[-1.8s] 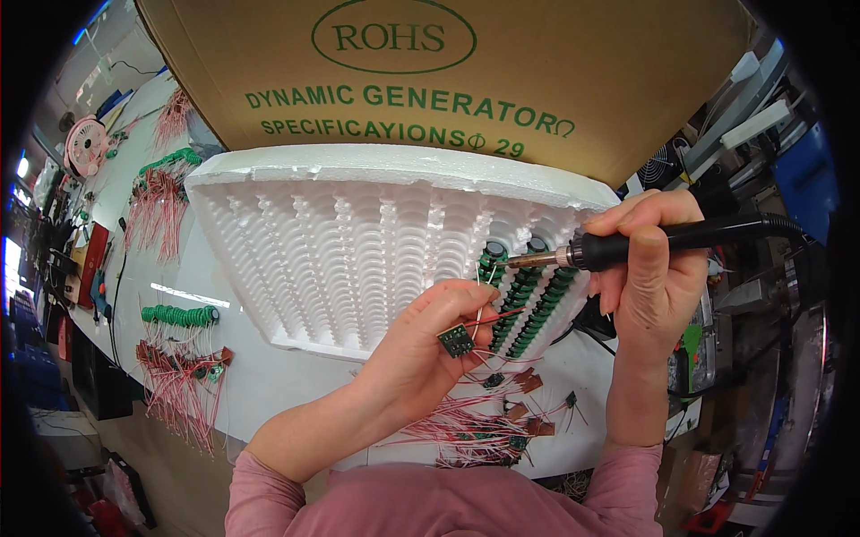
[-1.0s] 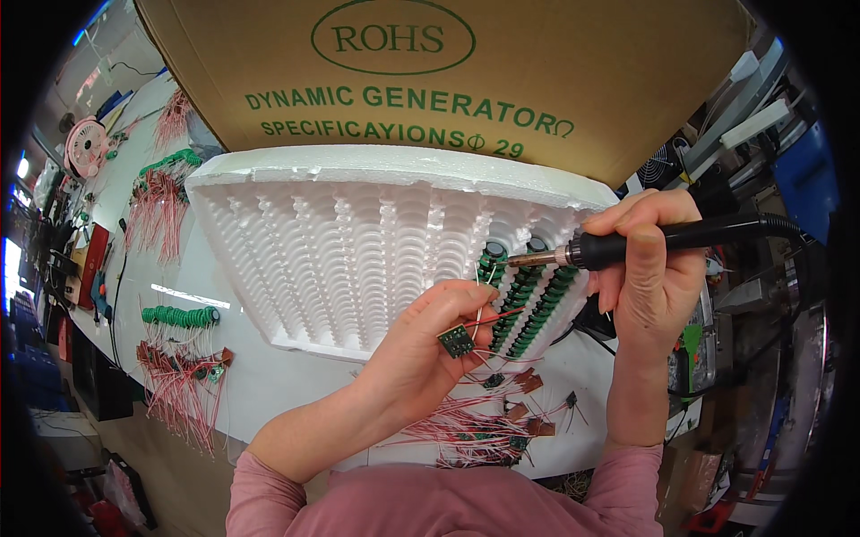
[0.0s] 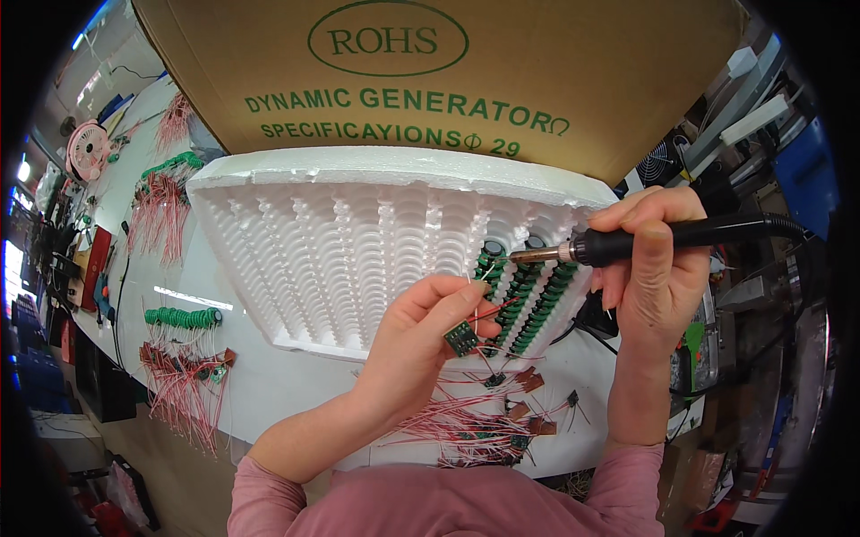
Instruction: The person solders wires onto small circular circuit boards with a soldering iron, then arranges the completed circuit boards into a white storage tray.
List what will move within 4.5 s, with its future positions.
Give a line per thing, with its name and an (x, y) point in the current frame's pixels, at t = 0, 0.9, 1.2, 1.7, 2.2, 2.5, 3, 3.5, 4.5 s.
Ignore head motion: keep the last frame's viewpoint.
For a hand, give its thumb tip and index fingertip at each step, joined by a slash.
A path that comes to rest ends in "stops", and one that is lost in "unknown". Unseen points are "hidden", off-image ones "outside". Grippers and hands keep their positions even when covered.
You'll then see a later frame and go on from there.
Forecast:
black soldering iron: (628, 244) (623, 230) (616, 230) (615, 231) (622, 230) (621, 226) (629, 214) (629, 204) (635, 201)
small square circuit board with wires: (462, 338) (478, 330) (481, 334) (484, 334) (489, 333) (488, 333) stops
right hand: (647, 227)/(638, 220) (663, 214)/(634, 207) (632, 212)/(625, 207) (646, 217)/(619, 210) (631, 213)/(614, 212) (619, 212)/(609, 210) (619, 200)/(605, 199) (602, 192)/(598, 195) (594, 184)/(594, 194)

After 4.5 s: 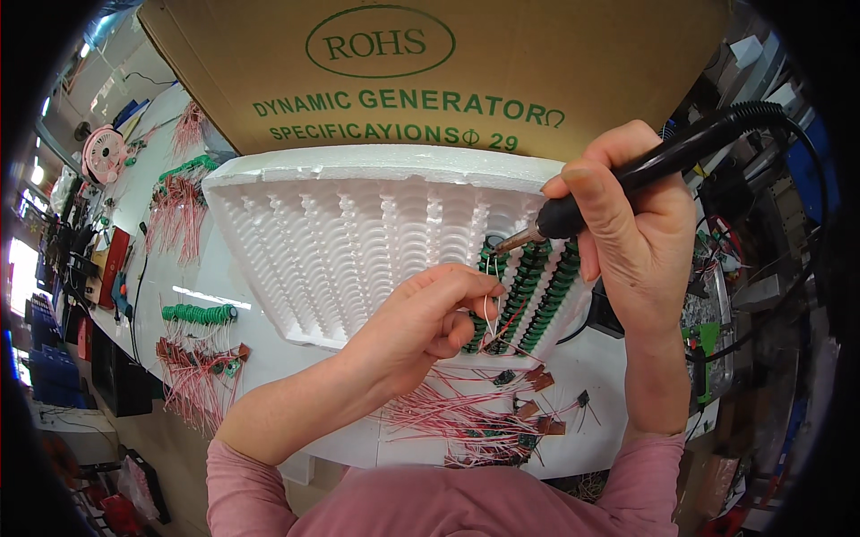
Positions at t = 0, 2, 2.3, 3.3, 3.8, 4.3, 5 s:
black soldering iron: (623, 184) hidden (626, 180) (628, 180) (635, 179) (652, 191) (708, 407)
small square circuit board with wires: (485, 332) (487, 328) (487, 329) (490, 330) (490, 328) (491, 343) (472, 372)
round green speaker disc: (493, 244) (493, 244) (493, 244) (493, 244) (493, 244) (493, 244) (499, 261)
left hand: (483, 281)/(488, 294) (485, 276)/(488, 290) (485, 278)/(488, 292) (490, 280)/(488, 292) (492, 279)/(486, 293) (483, 291)/(486, 295) (506, 309)/(509, 300)

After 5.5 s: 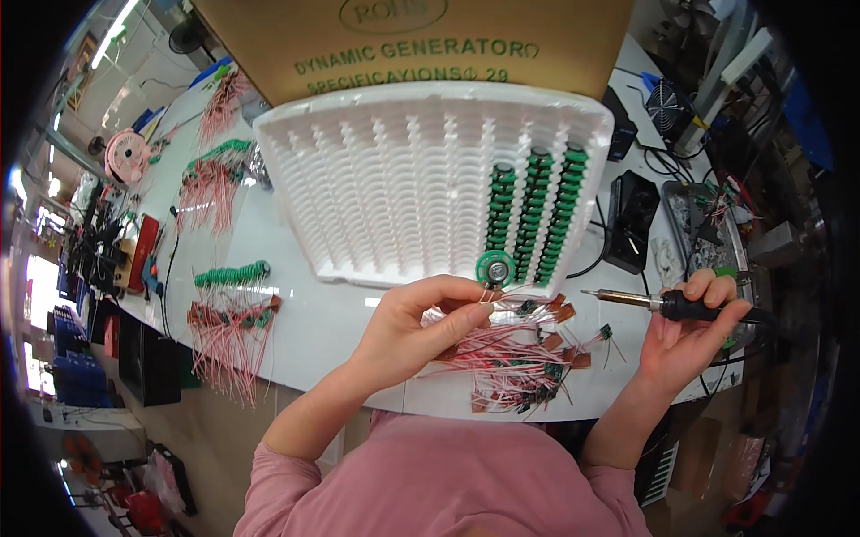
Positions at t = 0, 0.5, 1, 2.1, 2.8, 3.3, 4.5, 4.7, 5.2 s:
black soldering iron: (677, 305) (646, 293) (641, 292) (649, 293) (664, 364) (668, 350) (594, 328) (594, 323) (587, 329)
small square circuit board with wires: (454, 326) (431, 354) (430, 353) (263, 306) (274, 301) stops
round green speaker disc: (496, 268) (455, 289) (454, 286) (262, 273) (266, 267) stops
small square circuit board with wires: hidden hidden hidden hidden hidden (537, 343) (537, 332) (538, 328) (545, 327)
left hand: (478, 314)/(487, 300) (437, 332)/(447, 318) (437, 327)/(450, 312) (251, 286)/(245, 288) (505, 330)/(504, 320) (520, 342)/(525, 332) (522, 353)/(539, 347) (522, 350)/(533, 336) (509, 350)/(513, 331)
right hand: (749, 304)/(710, 300) (710, 287)/(673, 289) (702, 285)/(666, 287) (690, 279)/(667, 284) (693, 411)/(676, 378) (639, 375)/(649, 361) (551, 341)/(554, 325) (550, 339)/(554, 325) (551, 342)/(559, 332)

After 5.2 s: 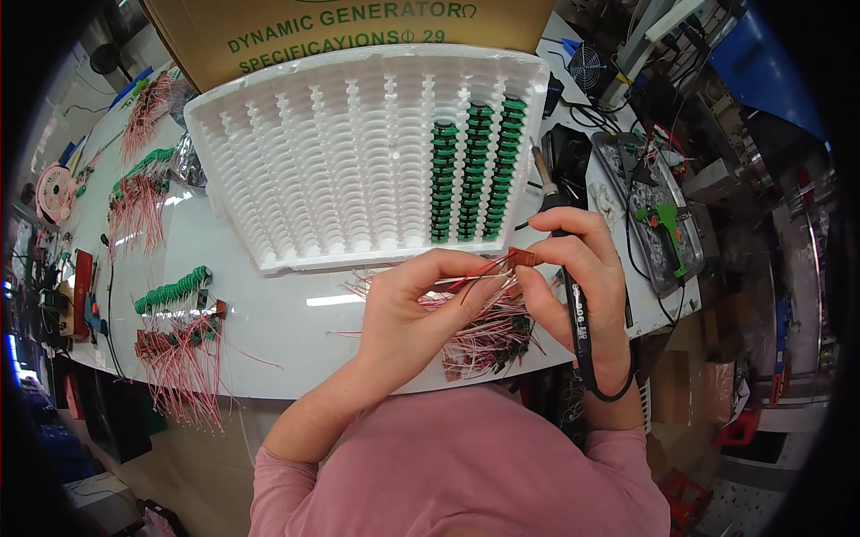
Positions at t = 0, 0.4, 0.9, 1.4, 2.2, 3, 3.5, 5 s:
black soldering iron: (564, 252) (560, 268) (578, 272) (621, 282) (591, 285) (584, 286) (603, 234) (524, 63)
small square circuit board with wires: (521, 258) (511, 273) (511, 287) (463, 301) (485, 339) (495, 321) (450, 283) (412, 148)
left hand: (490, 288)/(488, 270) (501, 307)/(502, 292) (502, 325)/(509, 314) (467, 298)/(472, 287) (515, 345)/(517, 334) (533, 316)/(535, 312) (492, 278)/(491, 276) (427, 128)/(426, 136)
right hand: (529, 274)/(538, 259) (524, 272)/(534, 268) (529, 280)/(547, 266) (578, 278)/(596, 268) (533, 323)/(557, 294) (551, 309)/(559, 294) (573, 273)/(599, 240) (521, 64)/(519, 51)

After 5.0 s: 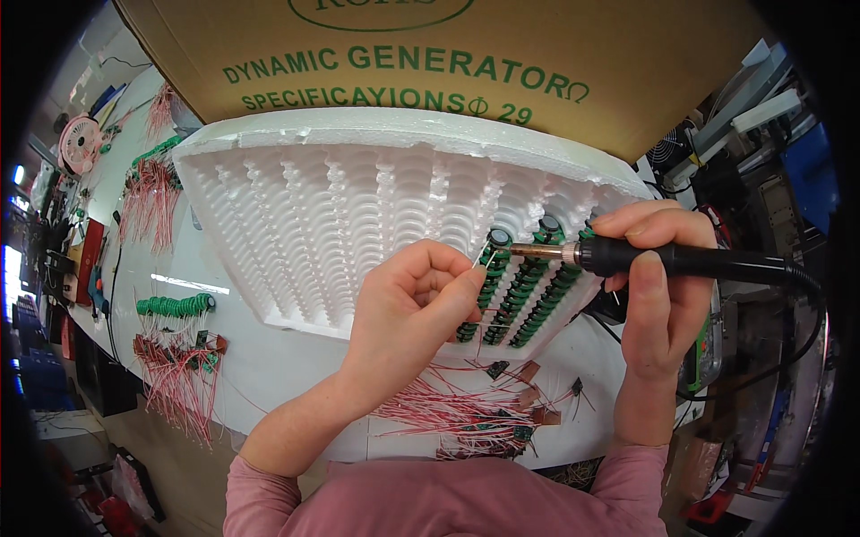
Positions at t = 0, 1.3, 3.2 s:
black soldering iron: (645, 259) (645, 249) (651, 241)
right hand: (641, 262)/(644, 228) (640, 246)/(637, 218) (640, 234)/(637, 214)

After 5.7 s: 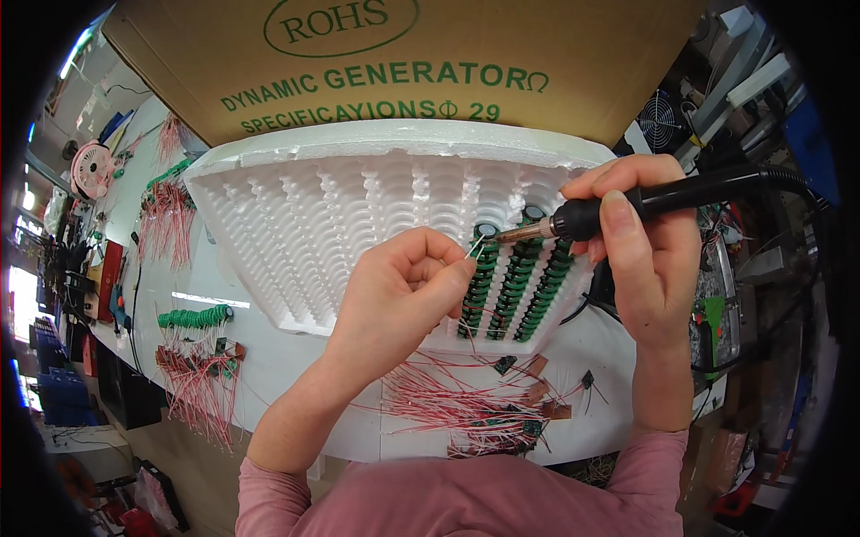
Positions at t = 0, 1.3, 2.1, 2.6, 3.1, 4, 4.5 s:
black soldering iron: (621, 209) (640, 204) (610, 198) (598, 198) (587, 198) (584, 191) (582, 188)
small square circuit board with wires: (437, 285) (434, 303) (421, 291) (417, 287) (430, 289) (423, 289) (419, 290)
left hand: (467, 267)/(462, 273) (474, 280)/(475, 265) (430, 267)/(435, 249) (428, 267)/(429, 256) (428, 267)/(434, 261) stops
right hand: (608, 201)/(602, 184) (653, 186)/(635, 174) (628, 179)/(618, 165) (613, 179)/(608, 164) (588, 182)/(586, 165) unknown

